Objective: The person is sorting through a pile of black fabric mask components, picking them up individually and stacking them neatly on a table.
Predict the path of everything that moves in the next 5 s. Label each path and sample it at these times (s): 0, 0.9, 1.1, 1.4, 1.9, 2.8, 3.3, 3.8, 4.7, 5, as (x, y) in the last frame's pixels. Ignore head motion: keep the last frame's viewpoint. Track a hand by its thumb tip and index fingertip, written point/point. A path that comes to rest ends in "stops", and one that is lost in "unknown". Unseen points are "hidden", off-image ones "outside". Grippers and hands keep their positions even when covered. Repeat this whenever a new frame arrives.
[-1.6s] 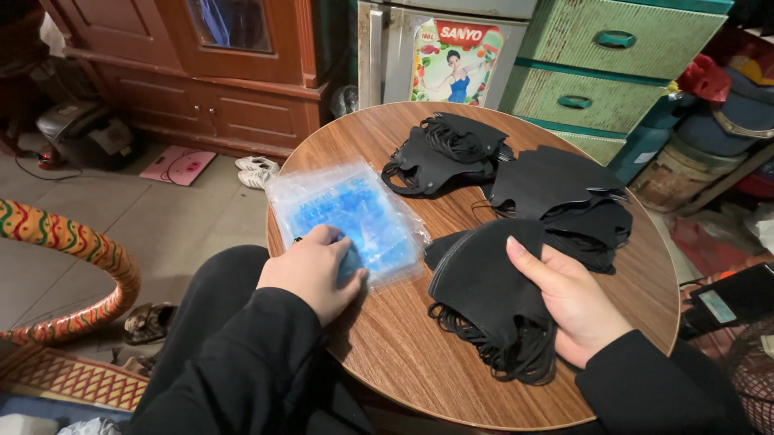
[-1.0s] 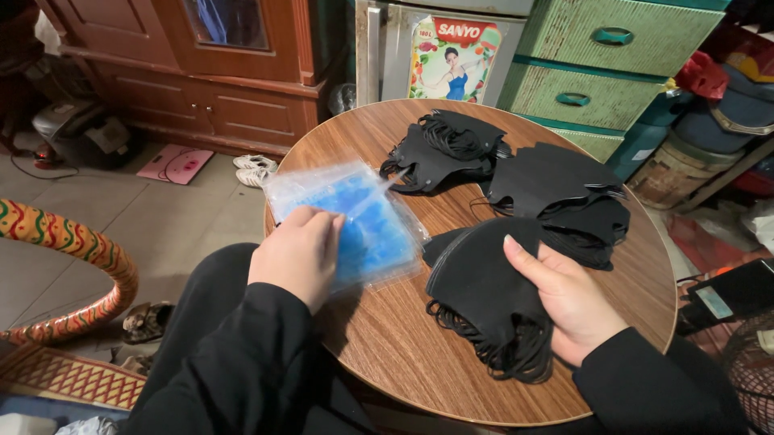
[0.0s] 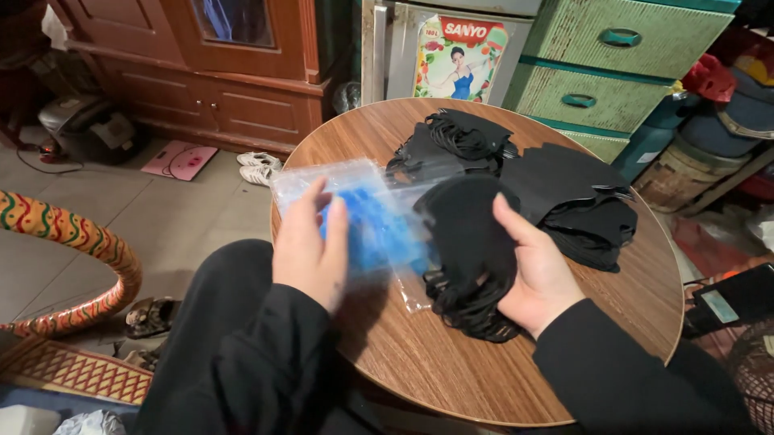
stack of black masks: (468, 251) (484, 264) (492, 268) (495, 277) (499, 274) (485, 320) (496, 272) (446, 315) (443, 310) (446, 308)
clear plastic bag: (411, 224) (426, 205) (439, 215) (438, 233) (449, 224) (423, 229) (406, 154) (442, 219) (438, 229) (448, 223)
clear plastic bag: (369, 236) (363, 255) (364, 234) (362, 233) (350, 229) (347, 220) stops
left hand: (339, 205)/(323, 182) (288, 213)/(303, 226) (290, 201)/(307, 214) (290, 204)/(285, 237) (269, 197)/(269, 184) (359, 200)/(397, 213) (377, 171)/(400, 149) (423, 246)/(439, 251) (416, 248)/(436, 247) (423, 252)/(446, 239)
right hand: (493, 195)/(462, 200) (516, 211)/(473, 214) (534, 214)/(491, 214) (531, 227)/(492, 224) (539, 223)/(497, 218) (504, 271)/(465, 261) (518, 251)/(509, 231) (443, 317)/(428, 262) (440, 310)/(430, 276) (445, 308)/(435, 282)

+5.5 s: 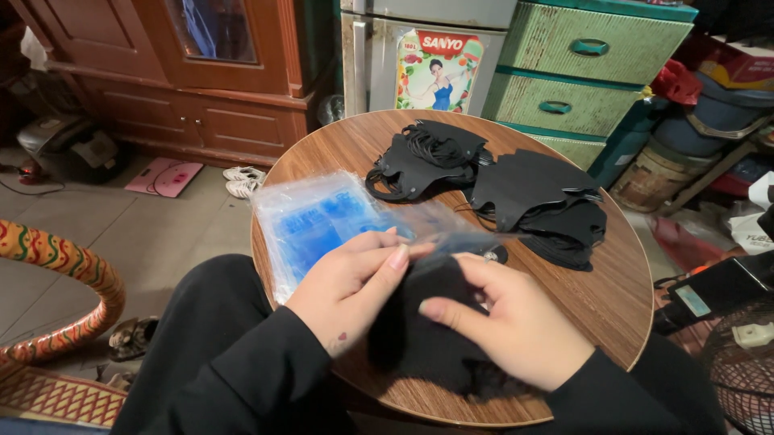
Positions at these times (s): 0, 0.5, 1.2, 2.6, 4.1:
stack of black masks: (429, 324) (476, 319) (451, 260) (473, 242) (427, 222)
clear plastic bag: (429, 230) (415, 213) (433, 224) (479, 242) (445, 216)
left hand: (401, 258)/(430, 247) (426, 287)/(452, 256) (444, 291)/(466, 253) (532, 375)/(538, 339) (385, 236)/(408, 228)
right hand: (426, 303)/(413, 278) (470, 248)/(450, 266) (456, 244)/(437, 237) (478, 254)/(491, 250) (496, 283)/(484, 267)

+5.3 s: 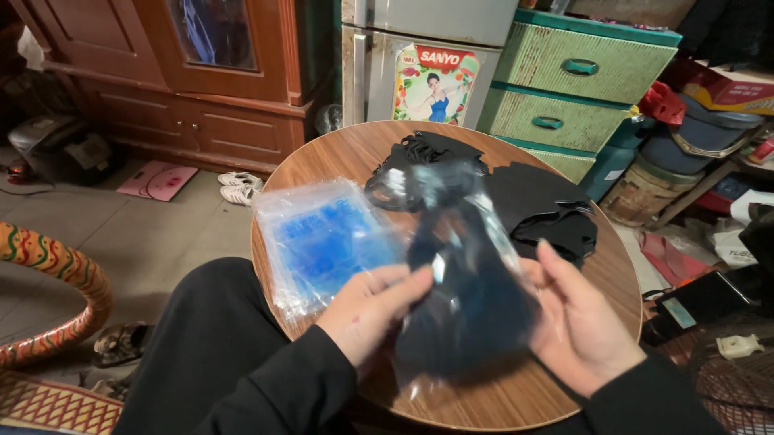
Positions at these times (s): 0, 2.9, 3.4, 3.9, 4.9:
left hand: (432, 273)/(429, 304) (407, 276)/(432, 290) (399, 269)/(422, 286) (398, 277)/(422, 291) (404, 278)/(421, 288)

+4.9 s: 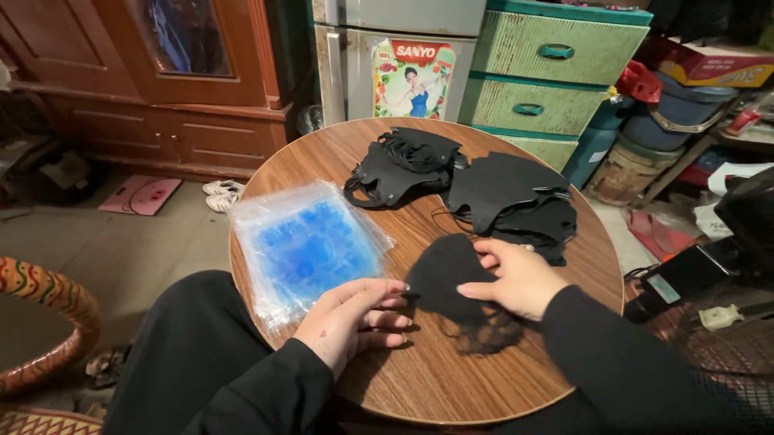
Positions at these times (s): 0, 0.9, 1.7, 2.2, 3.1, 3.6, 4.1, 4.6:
black fabric mask: (450, 278) (451, 275) (414, 293) (411, 300) (405, 299) (405, 298) hidden hidden
black fabric mask: hidden hidden (458, 260) (458, 260) (464, 254) (501, 222) (414, 296) (413, 307)
left hand: (385, 280)/(405, 288) (385, 267)/(411, 285) (373, 261)/(407, 288) (384, 265)/(413, 304) (380, 263)/(417, 286) (379, 262)/(415, 279) (355, 253)/(425, 266) (395, 269)/(425, 287)
right hand: (459, 291)/(475, 249) (478, 259)/(467, 244) (474, 264)/(463, 253) (457, 276)/(489, 254) (482, 256)/(490, 249) (529, 218)/(532, 208) (433, 275)/(432, 271) (425, 285)/(428, 274)

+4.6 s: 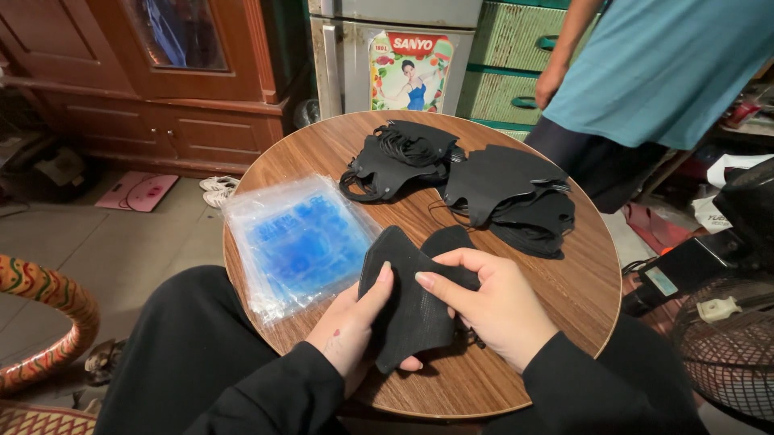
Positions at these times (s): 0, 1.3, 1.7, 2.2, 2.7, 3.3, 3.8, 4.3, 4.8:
black fabric mask: (409, 300) (388, 279) (393, 282) (391, 283) (389, 283) (389, 282) (370, 283) hidden hidden
black fabric mask: (493, 181) (493, 181) (493, 181) (484, 186) (475, 186) (473, 182) (424, 288) (399, 294) (401, 294)
left hand: (391, 261)/(422, 280) (357, 250)/(386, 279) (364, 252)/(390, 284) (364, 252)/(392, 283) (362, 252)/(387, 288) (363, 250)/(392, 282) (371, 252)/(409, 278) (347, 244)/(411, 254) (383, 263)/(400, 262)
right hand: (422, 278)/(426, 267) (471, 212)/(477, 212) (509, 182)/(531, 202) (504, 192)/(530, 197) (489, 186)/(529, 182) (494, 161)/(506, 160) (420, 232)/(408, 219) (400, 237)/(408, 249) (410, 228)/(414, 222)

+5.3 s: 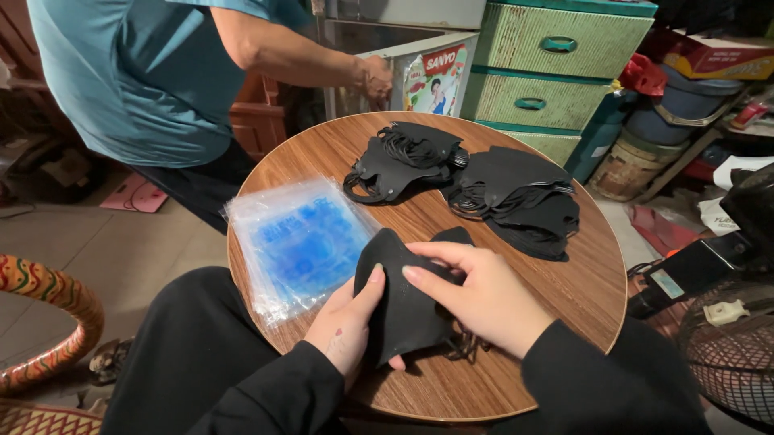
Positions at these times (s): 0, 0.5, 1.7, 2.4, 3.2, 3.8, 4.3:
black fabric mask: (405, 300) (395, 286) (386, 294) hidden hidden hidden hidden
black fabric mask: (453, 237) (453, 237) (439, 245) (402, 298) (407, 301) (406, 300) (396, 284)
left hand: (383, 262)/(406, 266) (366, 259)/(390, 282) (376, 260)/(399, 285) (353, 247)/(422, 298) (395, 272)/(411, 273) (391, 264)/(414, 283) (362, 251)/(393, 273)
right hand: (412, 271)/(404, 245) (457, 254)/(470, 245) (473, 234)/(470, 214) (424, 269)/(418, 261) (425, 264)/(431, 249) (417, 279)/(418, 255) (453, 286)/(442, 260)

